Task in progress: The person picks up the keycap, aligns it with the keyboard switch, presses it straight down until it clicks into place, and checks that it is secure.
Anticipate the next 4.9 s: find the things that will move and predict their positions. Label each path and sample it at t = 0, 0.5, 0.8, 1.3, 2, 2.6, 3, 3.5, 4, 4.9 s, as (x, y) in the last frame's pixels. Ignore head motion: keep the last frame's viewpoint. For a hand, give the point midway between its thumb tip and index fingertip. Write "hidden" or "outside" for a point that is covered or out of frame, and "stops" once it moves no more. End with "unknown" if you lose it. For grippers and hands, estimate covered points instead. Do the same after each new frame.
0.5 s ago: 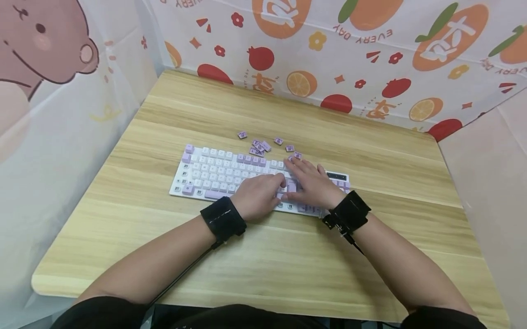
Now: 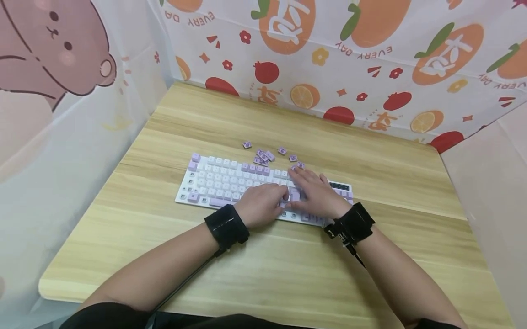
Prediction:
wide purple keycap: (269, 156) (269, 156) (269, 156) (269, 156) hidden hidden hidden hidden (300, 173) (295, 175)
left hand: (271, 205) (271, 208) (272, 207) (254, 165) (263, 154) (261, 157) (275, 158) (296, 171) (292, 167) (282, 170)
right hand: (273, 187) (278, 181) (279, 182) (280, 186) (280, 188) (279, 188) (281, 184) (285, 172) (290, 174) (289, 177)

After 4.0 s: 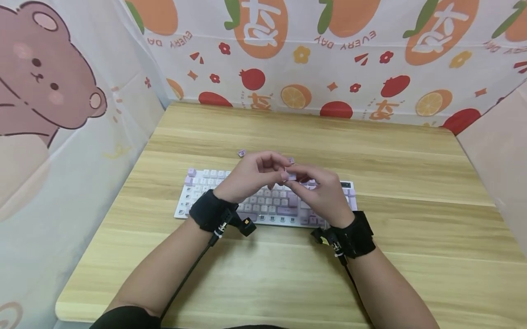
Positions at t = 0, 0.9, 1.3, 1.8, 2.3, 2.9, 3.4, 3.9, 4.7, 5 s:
wide purple keycap: (290, 176) (284, 179) (282, 179) (284, 177) (284, 176) (262, 195) (230, 196) (199, 197) (185, 193) (187, 193)
left hand: (276, 171) (264, 175) (263, 173) (263, 175) (264, 175) (255, 196) (249, 214) (190, 202) (171, 197) (173, 195)
right hand: (274, 178) (273, 182) (273, 183) (275, 181) (275, 181) (253, 198) (247, 211) (246, 214) (244, 218) (242, 219)

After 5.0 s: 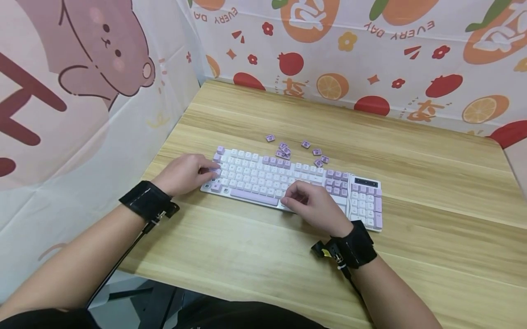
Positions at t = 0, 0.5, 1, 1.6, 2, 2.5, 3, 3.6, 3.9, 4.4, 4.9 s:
small purple keycap: (270, 138) (270, 138) (270, 138) (270, 138) (270, 138) (270, 138) (270, 138) (270, 138) (270, 138) (278, 141) (288, 145)
left hand: (204, 171) (199, 166) (196, 168) (193, 169) (194, 169) (194, 170) (210, 151) (251, 136) (261, 135) (262, 139) (265, 142)

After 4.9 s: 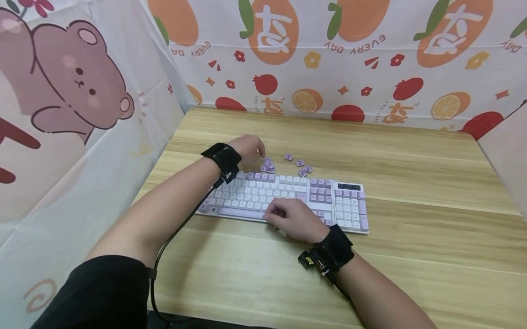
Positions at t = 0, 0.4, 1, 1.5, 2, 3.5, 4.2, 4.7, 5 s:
small purple keycap: (268, 159) (275, 161) (194, 203) (194, 203) (194, 203) (227, 205) (193, 203) stops
left hand: (247, 157) (265, 160) (271, 171) (283, 184) (282, 186) (217, 208) (179, 207) stops
right hand: (251, 220) (252, 218) (271, 194) (275, 185) (276, 191) (265, 208) (264, 211) stops

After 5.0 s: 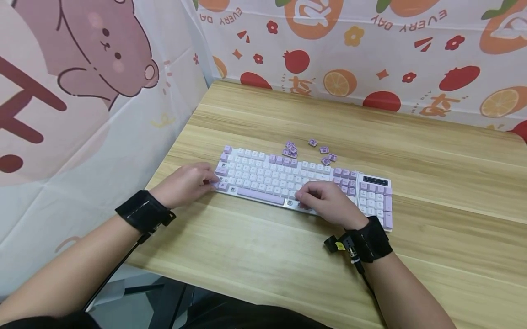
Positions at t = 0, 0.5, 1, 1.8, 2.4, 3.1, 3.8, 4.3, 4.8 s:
left hand: (201, 186) (201, 185) (202, 188) (202, 189) (202, 187) (197, 180) (201, 184) (200, 186) (222, 165)

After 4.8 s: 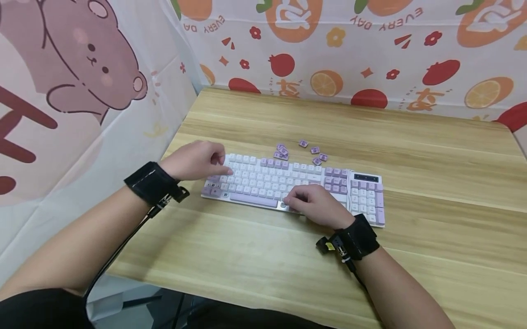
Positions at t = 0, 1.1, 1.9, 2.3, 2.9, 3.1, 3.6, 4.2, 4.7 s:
small purple keycap: (284, 152) (284, 152) (292, 146) (297, 143) (296, 144) (294, 142) (295, 161) (299, 174) (300, 178)
left hand: (211, 170) (272, 150) (273, 151) (286, 144) (287, 139) (285, 141) (285, 162) (289, 179) (288, 179)
right hand: (273, 205) (272, 204) (272, 204) (272, 204) (272, 204) (272, 204) (278, 190) (286, 183) (289, 184)

